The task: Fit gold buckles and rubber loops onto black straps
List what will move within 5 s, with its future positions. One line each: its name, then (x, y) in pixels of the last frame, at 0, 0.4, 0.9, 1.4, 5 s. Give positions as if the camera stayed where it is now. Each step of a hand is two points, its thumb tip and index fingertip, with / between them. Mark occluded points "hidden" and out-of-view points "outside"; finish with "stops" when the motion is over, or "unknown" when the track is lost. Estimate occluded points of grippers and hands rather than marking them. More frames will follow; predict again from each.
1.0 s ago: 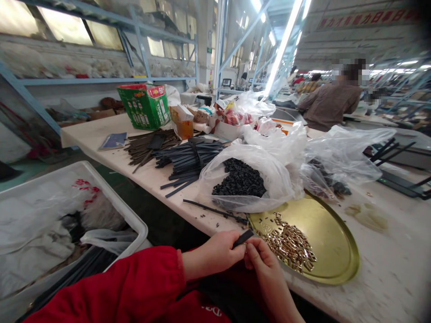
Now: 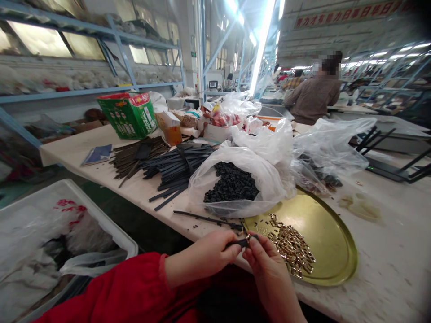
black strap: (241, 242) (250, 247) (244, 258) (231, 252) hidden
gold buckle: (249, 237) (238, 246) (231, 255) hidden hidden
left hand: (238, 248)/(238, 258) (241, 254)/(236, 259) (233, 260)/(226, 265) (225, 253)/(216, 252) unknown
right hand: (251, 240)/(251, 235) (238, 251)/(236, 243) (242, 258)/(239, 265) (224, 254)/(222, 260) unknown

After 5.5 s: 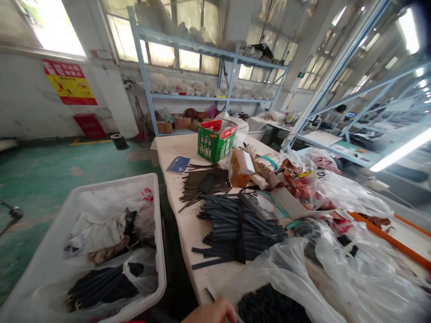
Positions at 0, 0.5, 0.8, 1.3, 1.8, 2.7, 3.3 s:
black strap: hidden (164, 272) (174, 267) (170, 282) outside outside (105, 307)

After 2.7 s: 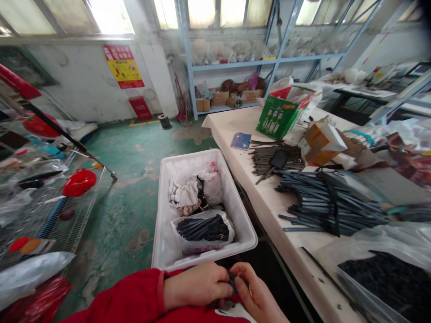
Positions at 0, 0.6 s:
black strap: (232, 280) (274, 231)
left hand: (231, 294)/(231, 307) (263, 230)/(263, 239)
right hand: (237, 278)/(232, 276) (299, 225)/(290, 230)

